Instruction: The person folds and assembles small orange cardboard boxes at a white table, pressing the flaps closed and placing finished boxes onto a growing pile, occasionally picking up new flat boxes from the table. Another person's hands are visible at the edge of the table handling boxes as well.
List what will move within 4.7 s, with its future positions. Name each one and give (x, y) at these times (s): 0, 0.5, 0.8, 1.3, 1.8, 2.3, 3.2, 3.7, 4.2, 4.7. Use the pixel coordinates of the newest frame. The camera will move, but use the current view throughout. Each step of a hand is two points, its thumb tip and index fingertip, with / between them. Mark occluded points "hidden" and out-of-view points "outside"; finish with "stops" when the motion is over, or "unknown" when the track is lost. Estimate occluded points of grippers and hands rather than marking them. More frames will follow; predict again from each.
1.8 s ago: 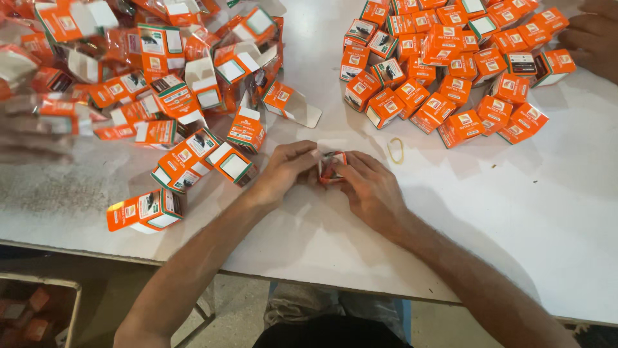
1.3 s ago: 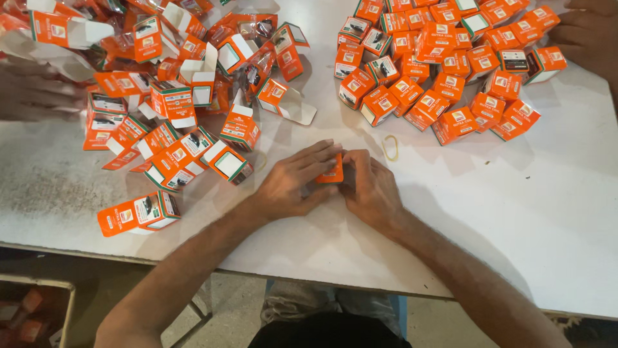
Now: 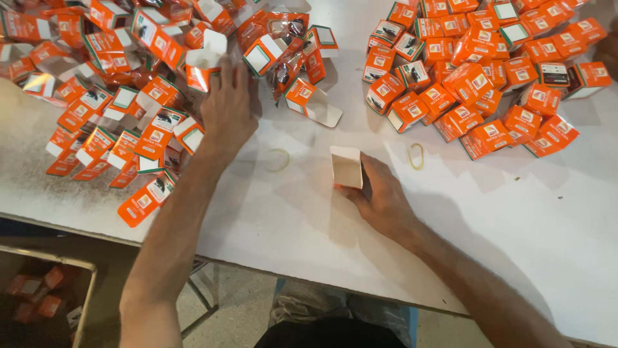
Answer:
small orange cardboard box: (347, 171) (354, 172) (361, 182) (355, 171) (350, 168) (358, 172) (451, 59) (438, 54) stops
small orange cardboard box: (309, 100) (309, 100) (309, 100) (309, 100) (309, 100) (309, 100) (341, 102) (359, 152) (357, 160) (360, 162)
orange and green plastic packet: hidden (284, 139) (353, 170) (351, 171) (344, 168) hidden hidden hidden hidden hidden
orange and green plastic packet: (287, 71) (287, 71) (287, 71) (287, 71) (287, 71) (287, 71) (287, 71) (301, 70) (329, 137) (364, 160)
left hand: (252, 107)/(245, 68) (283, 156)/(281, 128) (336, 188)/(344, 172) (348, 168)/(346, 150) (334, 163)/(350, 154) (347, 188)/(356, 166) (327, 126)/(335, 93) (296, 99)/(304, 64) (327, 159)/(326, 139) (353, 164)/(355, 153)
right hand: (345, 189)/(359, 153) (348, 194)/(357, 162) (351, 194)/(356, 166) (349, 193)/(359, 157) (352, 190)/(354, 161) (358, 186)/(375, 158) (359, 165)/(391, 119) (357, 175)/(372, 134) (352, 183)/(363, 153) (351, 183)/(359, 152)

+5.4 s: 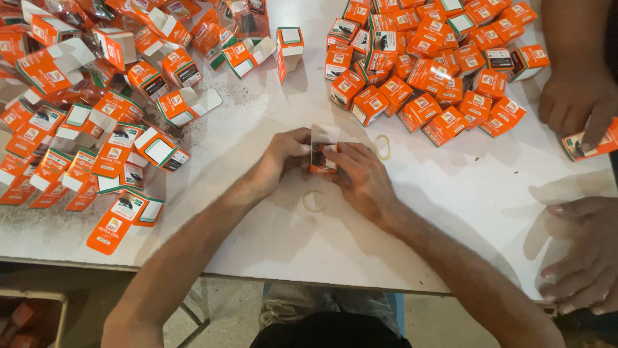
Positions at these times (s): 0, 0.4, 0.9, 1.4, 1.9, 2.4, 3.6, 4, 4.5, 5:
small orange cardboard box: (323, 157) (327, 160) (330, 158) (394, 78) (403, 51) stops
small orange cardboard box: (289, 48) (289, 48) (289, 48) (289, 48) (337, 142) (337, 144) (333, 146) (326, 150) (330, 150) (332, 153)
small orange cardboard box: (244, 56) (244, 56) (244, 56) (244, 56) (253, 58) (279, 69) stops
orange and green plastic packet: hidden hidden hidden hidden hidden (229, 36) (330, 141) (324, 143) hidden hidden
left hand: (313, 151)/(318, 151) (319, 165)/(329, 145) (324, 174)/(326, 161) (295, 93)/(284, 76) (249, 75)/(261, 54) (236, 54)/(236, 31) (327, 141)/(327, 134) (324, 145)/(320, 136) (328, 143)/(335, 132) (331, 166)/(336, 150)
right hand: (329, 177)/(327, 149) (332, 177)/(337, 151) (332, 177)/(344, 150) (360, 125)/(395, 81) (332, 162)/(342, 122) (332, 168)/(345, 134) (335, 172)/(351, 126) (342, 170)/(336, 134) (339, 170)/(340, 151) (340, 171)/(353, 145)

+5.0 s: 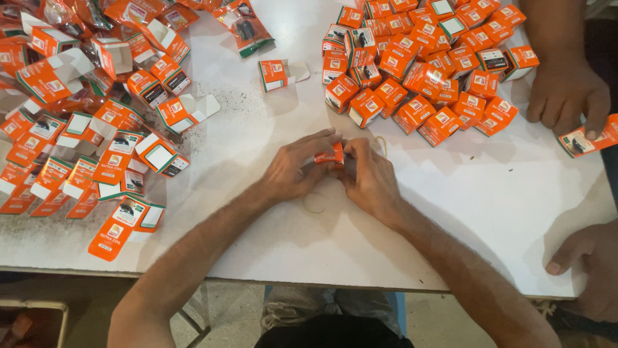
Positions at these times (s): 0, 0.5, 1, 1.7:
small orange cardboard box: (330, 156) (329, 156) (408, 86) (389, 130)
small orange cardboard box: (276, 74) (276, 74) (318, 99) (328, 159)
orange and green plastic packet: (245, 28) (245, 28) (245, 28) (296, 103)
left hand: (329, 168)/(334, 153) (323, 179)/(332, 153) (314, 124)/(300, 89) (282, 102)/(286, 89)
right hand: (338, 173)/(351, 148) (333, 170)/(332, 137) (333, 156)/(342, 121) (331, 179)/(333, 144)

